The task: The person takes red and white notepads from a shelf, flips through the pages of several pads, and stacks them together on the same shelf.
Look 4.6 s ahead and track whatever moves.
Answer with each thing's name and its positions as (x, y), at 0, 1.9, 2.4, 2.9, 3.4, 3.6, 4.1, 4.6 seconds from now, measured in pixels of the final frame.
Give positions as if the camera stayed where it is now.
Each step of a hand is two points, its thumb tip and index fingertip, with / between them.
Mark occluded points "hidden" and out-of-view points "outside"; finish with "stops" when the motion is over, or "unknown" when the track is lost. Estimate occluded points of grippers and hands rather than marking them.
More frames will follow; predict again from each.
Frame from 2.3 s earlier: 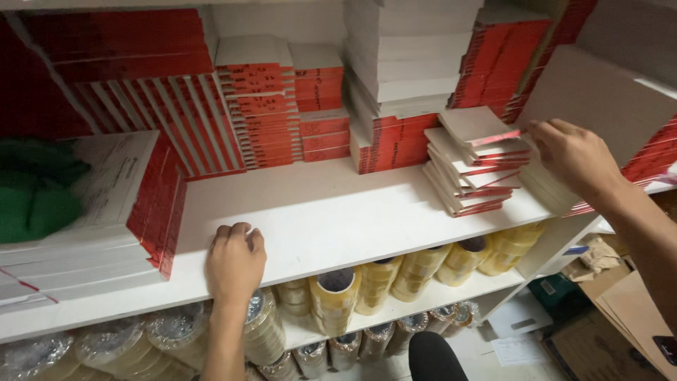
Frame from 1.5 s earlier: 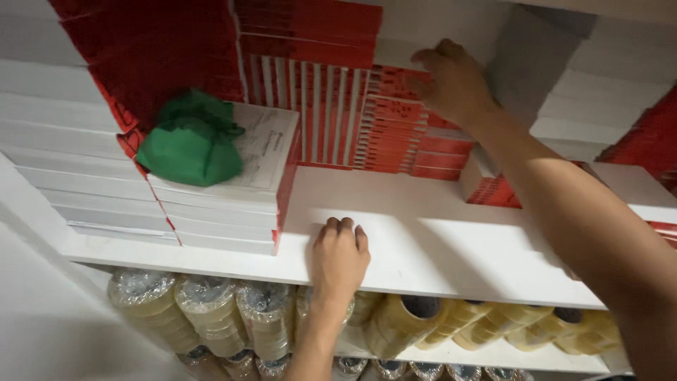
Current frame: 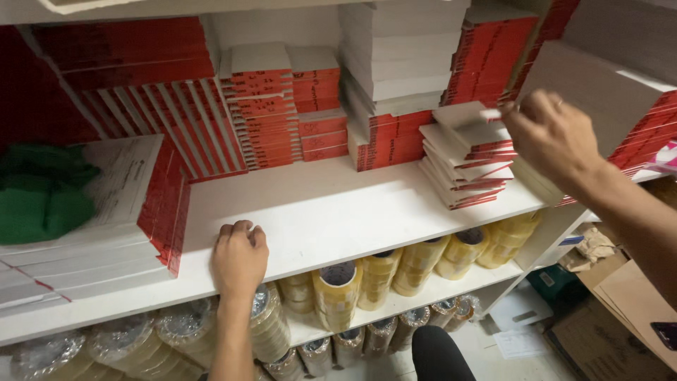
red and white notepad: (259, 58) (283, 56) (465, 87) (466, 122) (455, 119) (455, 119) (455, 119) hidden
red and white notepad: hidden hidden (252, 62) (252, 62) (252, 62) (252, 62) (252, 60) (404, 115)
right hand: (512, 120)/(512, 117) (353, 59)/(312, 31) (520, 85)/(518, 76) (497, 143)/(485, 122) (261, 87)/(264, 74) (219, 88)/(225, 68) (254, 66)/(243, 48) (417, 88)/(429, 86)

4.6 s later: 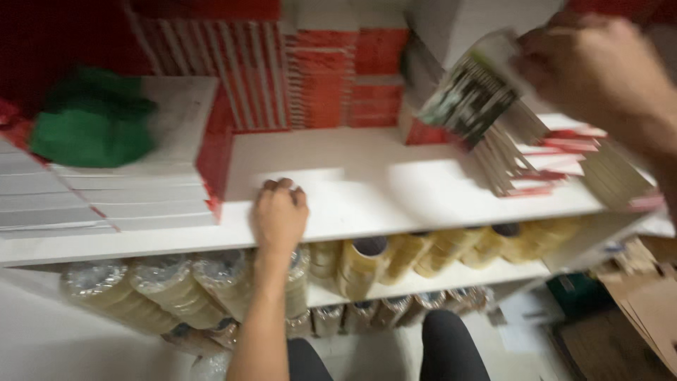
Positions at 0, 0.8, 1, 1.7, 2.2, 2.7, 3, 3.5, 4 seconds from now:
red and white notepad: (473, 90) (559, 101) (559, 101) (559, 101) (559, 101) hidden hidden hidden hidden
red and white notepad: (326, 16) (326, 16) (326, 16) (318, 9) (486, 88) (568, 99) (557, 95) stops
red and white notepad with printed form: hidden hidden hidden hidden (318, 19) (318, 19) (318, 19) (318, 19) (306, 14)
left hand: (295, 196)/(293, 194) (302, 199)/(295, 193) (302, 197)/(295, 192) (299, 190)/(295, 194) (297, 197)/(295, 192) (303, 197)/(296, 192) (298, 198)/(294, 191) (293, 67)/(300, 48) (282, 37)/(285, 9)
right hand: (518, 58)/(530, 57) (549, 155)/(540, 122) (444, 125)/(448, 109) (336, 13)/(345, 25) (528, 37)/(517, 40) (618, 115)/(626, 101) (616, 131)/(607, 114) (431, 200)/(420, 180) (414, 194)/(406, 175)

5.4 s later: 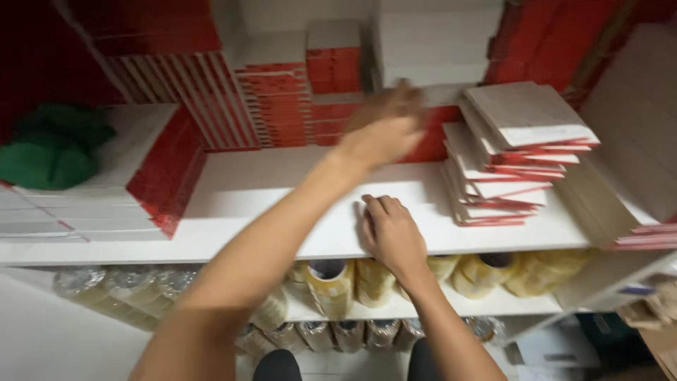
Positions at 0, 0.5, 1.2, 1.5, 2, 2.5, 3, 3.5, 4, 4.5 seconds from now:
red and white notepad: (273, 50) (273, 50) (278, 39) (283, 47) outside (521, 99) (522, 108) stops
red and white notepad: hidden hidden hidden hidden (271, 51) (271, 51) (271, 51) (257, 54) (314, 41) (603, 115)
left hand: (425, 133)/(424, 107) (294, 69)/(273, 64) (297, 56)/(276, 52) (286, 32)/(276, 33) (527, 41)/(526, 51) (578, 133)/(571, 123) (275, 83)/(271, 44) (242, 76)/(243, 63) (284, 55)/(287, 41) (582, 142)/(568, 139)
right hand: (366, 223)/(367, 208) (365, 218)/(363, 199) (361, 218)/(362, 200) (361, 221)/(361, 204) (365, 221)/(366, 206) (379, 224)/(383, 213) (364, 220)/(365, 206) (366, 219)/(366, 205) (362, 222)/(363, 211) (370, 225)/(375, 222)

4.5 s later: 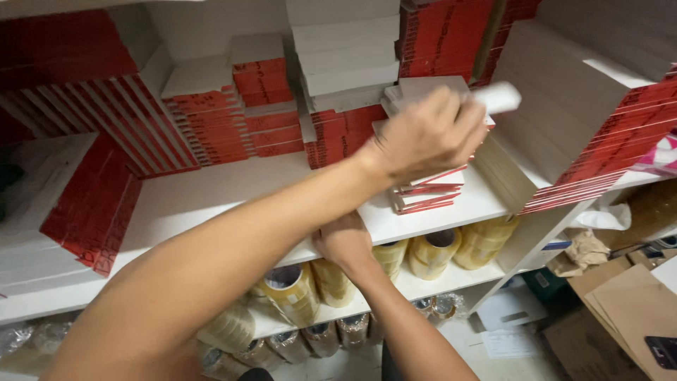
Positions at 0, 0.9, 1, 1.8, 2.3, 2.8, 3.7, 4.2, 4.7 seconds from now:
red and white notepad: (489, 101) (437, 101) (437, 101) (437, 101) (437, 101) hidden hidden hidden hidden
red and white notepad: (199, 76) (199, 76) (199, 76) (208, 69) (403, 42) (412, 93) (447, 97) (447, 97) hidden
white notepad sheet: hidden hidden hidden hidden (197, 79) (197, 79) (260, 114) (387, 33) (447, 77)
left hand: (472, 125)/(464, 124) (210, 103)/(185, 78) (216, 100)/(192, 82) (194, 74)/(193, 73) (396, 55)/(384, 67) (474, 115)/(464, 117) (248, 108)/(248, 102) (410, 74)/(417, 73) (515, 88)/(468, 88)
right hand: (320, 226)/(325, 223) (315, 222)/(313, 211) (315, 222)/(313, 210) (311, 223)/(311, 212) (315, 224)/(318, 222) (322, 230)/(323, 225) (319, 219)/(318, 210) (324, 231)/(326, 223) (315, 232)/(330, 207)

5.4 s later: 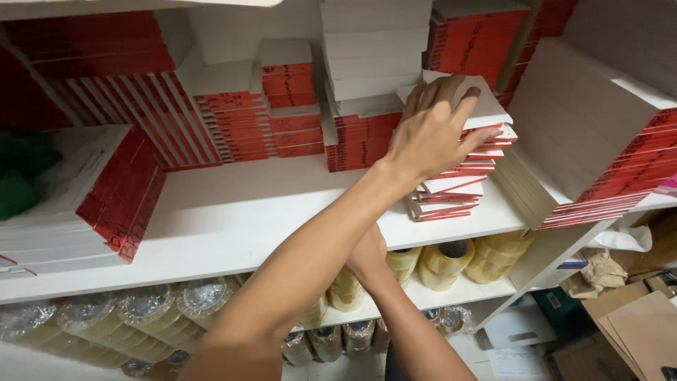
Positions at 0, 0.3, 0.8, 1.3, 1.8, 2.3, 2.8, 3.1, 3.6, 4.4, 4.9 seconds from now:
red and white notepad: (224, 78) (224, 78) (224, 78) (223, 79) (227, 66) (400, 52) (466, 95) (460, 100) stops
red and white notepad: hidden hidden hidden hidden hidden (231, 82) (231, 82) (231, 82) (231, 82) (260, 74) (483, 76)
left hand: (503, 134)/(480, 91) (428, 148)/(411, 112) (200, 99)/(201, 85) (190, 105)/(205, 107) (194, 87)/(197, 73) (368, 67)/(352, 59) (467, 126)/(450, 119) (400, 154)/(380, 121) (233, 220)/(222, 203) (229, 218)/(223, 208) (234, 223)/(227, 212)
right hand: (329, 235)/(341, 224) (333, 232)/(339, 231) (328, 226)/(327, 216) (327, 225)/(327, 214) (328, 228)/(327, 216) (332, 227)/(334, 224) (333, 230)/(337, 228) (338, 227)/(338, 220) (274, 115)/(267, 105) (280, 63)/(271, 58) (536, 86)/(527, 80)

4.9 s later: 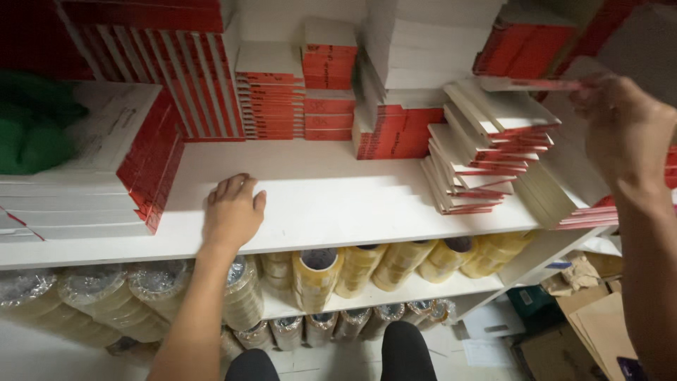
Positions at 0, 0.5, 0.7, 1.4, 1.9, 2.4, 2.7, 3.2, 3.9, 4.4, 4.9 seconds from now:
red and white notepad: (529, 83) (518, 97) (524, 97) (524, 97) (524, 97) (524, 97) hidden hidden hidden hidden hidden
red and white notepad: (268, 58) (268, 58) (268, 58) (269, 57) (282, 48) (496, 74) (521, 97) (518, 92) stops
red and white notepad: hidden hidden hidden hidden hidden (277, 65) (277, 65) (277, 65) (272, 61) (338, 77) (567, 82)
right hand: (590, 97)/(582, 91) (565, 135)/(548, 120) (559, 115)/(560, 126) (265, 78)/(269, 60) (299, 53)/(284, 39) (558, 74)/(550, 67) (573, 123)/(562, 112) (436, 118)/(438, 99) (298, 90)/(289, 69) (393, 74)/(377, 60) (641, 108)/(625, 90)

